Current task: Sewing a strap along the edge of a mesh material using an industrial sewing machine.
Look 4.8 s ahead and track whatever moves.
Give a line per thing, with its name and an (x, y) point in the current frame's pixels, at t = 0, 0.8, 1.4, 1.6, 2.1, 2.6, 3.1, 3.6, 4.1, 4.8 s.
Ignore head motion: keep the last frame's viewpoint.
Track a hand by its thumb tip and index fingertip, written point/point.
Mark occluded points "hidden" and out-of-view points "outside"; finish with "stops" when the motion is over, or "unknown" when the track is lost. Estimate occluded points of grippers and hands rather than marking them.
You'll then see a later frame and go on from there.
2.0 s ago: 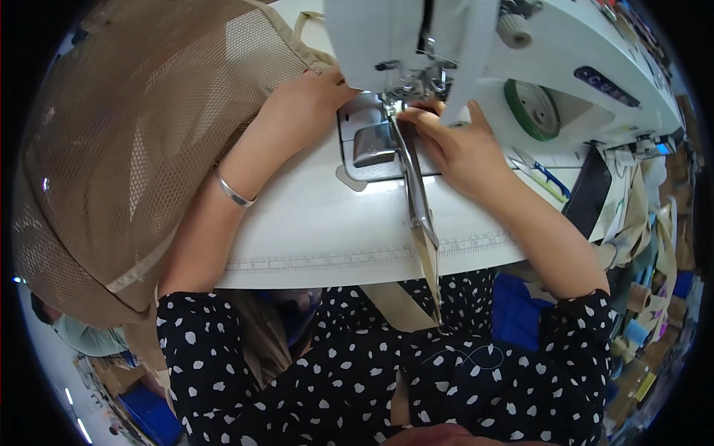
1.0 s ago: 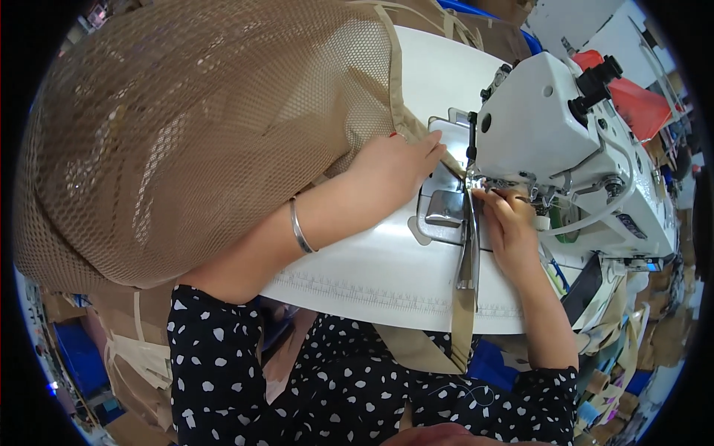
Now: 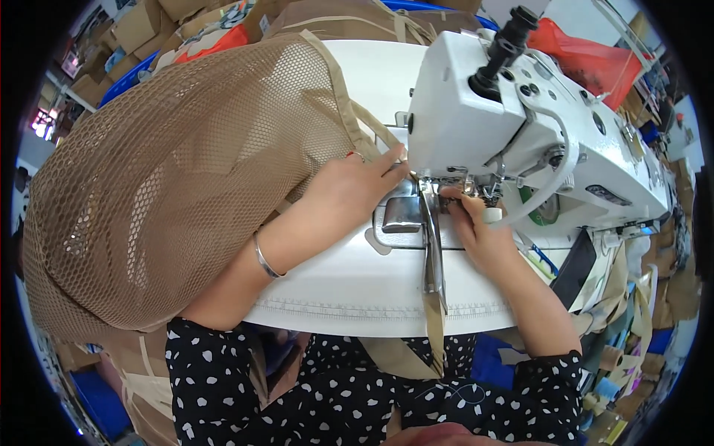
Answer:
left hand: (373, 186)/(397, 169) (380, 185)/(385, 177) (384, 185)/(389, 178) (383, 184)/(386, 178) (382, 177)/(392, 166) (382, 172)/(399, 155) (381, 177)/(406, 159) (381, 175)/(404, 157) (384, 176)/(406, 162) (380, 171)/(397, 159)
right hand: (456, 208)/(450, 194) (449, 222)/(451, 211) (450, 223)/(447, 208) (454, 211)/(441, 195) (451, 216)/(437, 196) (457, 215)/(440, 194) (458, 214)/(441, 192) (458, 215)/(439, 191) (459, 214)/(440, 193) (456, 209)/(437, 188)

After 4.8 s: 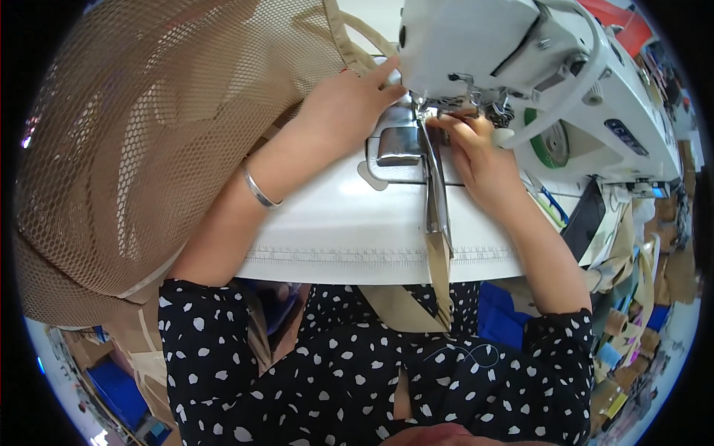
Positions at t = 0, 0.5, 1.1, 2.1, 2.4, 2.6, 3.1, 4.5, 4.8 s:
tan mesh fabric piece: (156, 134) (161, 119) (90, 168) (83, 98) (152, 23) (146, 11) (196, 34) (213, 50) (200, 2)
beige binding strap: (438, 265) (430, 257) (410, 297) stops
left hand: (371, 106)/(389, 93) (350, 106)/(358, 92) (299, 226)/(270, 216) (99, 199)/(86, 165) (237, 233)/(162, 169) (270, 228)/(232, 212) (336, 230)/(262, 204) (108, 206)/(105, 160) unknown
right hand: (457, 145)/(435, 122) (449, 153)/(431, 130) (355, 135)/(334, 121) (332, 110)/outside (254, 141)/(242, 107) (246, 130)/(258, 110) (237, 117)/(248, 111) (213, 221)/(223, 100) (159, 186)/(166, 132)

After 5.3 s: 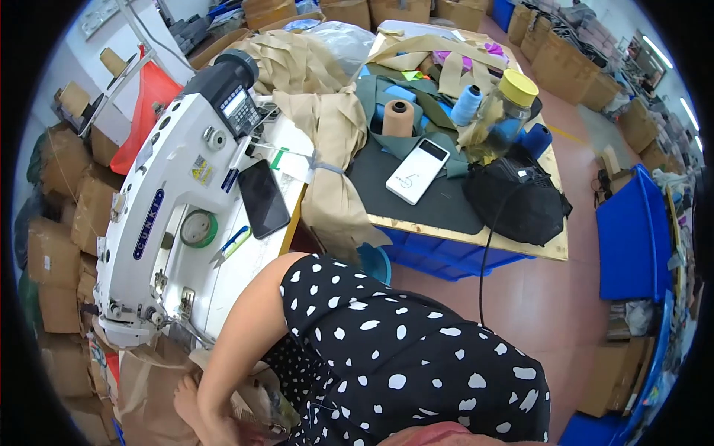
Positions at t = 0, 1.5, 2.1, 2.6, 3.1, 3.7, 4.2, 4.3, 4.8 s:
tan mesh fabric piece: (156, 396) (178, 425) (176, 426) outside outside outside outside stops
left hand: (187, 380)/(181, 374) (204, 377)/(195, 363) (133, 420)/(128, 416) (153, 393)/(136, 379) (139, 410)/(128, 406) (158, 421)/(135, 411) (148, 442)/(139, 438) stops
right hand: outside (228, 369)/(203, 355) (204, 376)/(176, 364) (244, 423)/(243, 425) (114, 319)/(111, 306) (142, 374)/(125, 368) (119, 348)/(91, 326) (117, 346)/(90, 327) (94, 335)/(89, 335)

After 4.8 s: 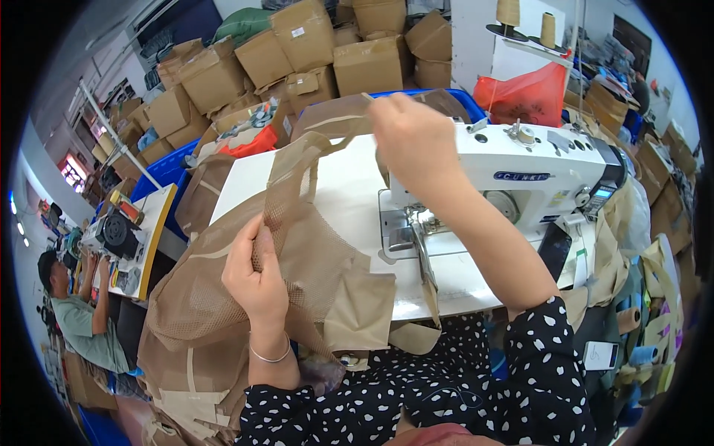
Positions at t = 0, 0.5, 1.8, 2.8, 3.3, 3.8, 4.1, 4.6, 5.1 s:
tan mesh fabric piece: (229, 268) (261, 276) (292, 262) (293, 251) (294, 250) (299, 259) (301, 262) (304, 274) (302, 278)
left hand: (265, 232)/(261, 216) (361, 238)/(369, 223) (387, 277)/(397, 240) (394, 272)/(402, 238) (401, 275)/(403, 237) (405, 274)/(405, 237) (407, 270)/(405, 234) (408, 278)/(408, 250) (416, 281)/(415, 270)
right hand: (376, 133)/(373, 125) (315, 301)/(301, 283) (425, 247)/(409, 233) (438, 240)/(422, 228) stops

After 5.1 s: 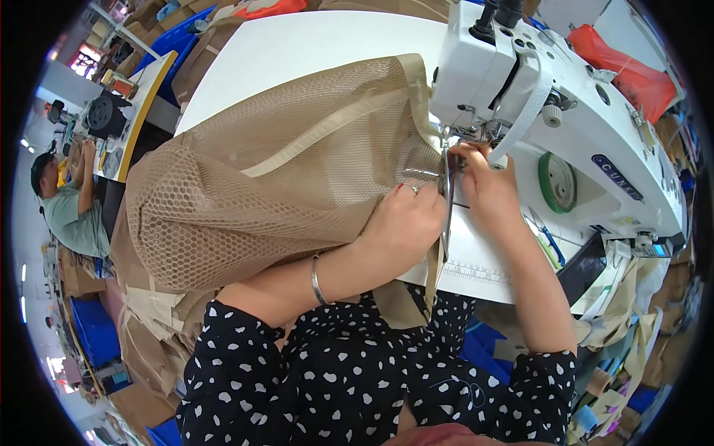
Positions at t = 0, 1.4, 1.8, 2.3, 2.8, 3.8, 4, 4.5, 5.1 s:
tan mesh fabric piece: (279, 178) (283, 175) (280, 168) (276, 97) (322, 66) (317, 143) (314, 139) (320, 148) (326, 140)
beige binding strap: (433, 273) (431, 295) (431, 295) (431, 295) (431, 295) (431, 295) (431, 295) (433, 283) (435, 284)
left hand: (426, 225)/(431, 210) (369, 276)/(380, 237) (339, 280)/(347, 241) (330, 214)/(340, 182) (326, 168)/(339, 143) (385, 253)/(390, 236) (387, 252)/(398, 238) (399, 263)/(429, 240) (410, 243)/(433, 223)
right hand: (476, 174)/(461, 153) (423, 245)/(392, 226) (402, 234)/(366, 209) (394, 166)/(377, 131) (387, 178)/(388, 155) (429, 257)/(427, 249) (439, 259)/(431, 250) (477, 173)/(463, 156) (474, 173)/(462, 155)

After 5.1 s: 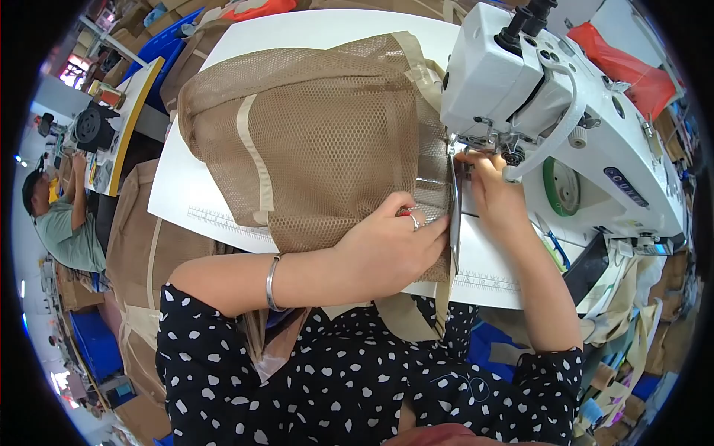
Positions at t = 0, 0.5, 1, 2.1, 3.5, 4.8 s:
tan mesh fabric piece: (324, 151) (322, 127) (327, 116) (330, 111) (317, 106) (320, 115)
beige binding strap: (443, 295) (442, 283) (441, 281) (440, 280) (440, 280) (441, 308)
left hand: (415, 254)/(438, 232) (415, 230)/(436, 212) (418, 209)/(439, 193) (419, 201)/(436, 185) (426, 204)/(434, 189) (333, 250)/(320, 209)
right hand: (476, 178)/(464, 160) (474, 181)/(463, 159) (474, 182)/(462, 161) (473, 180)/(460, 162) (476, 179)/(462, 161) (412, 256)/(359, 218)

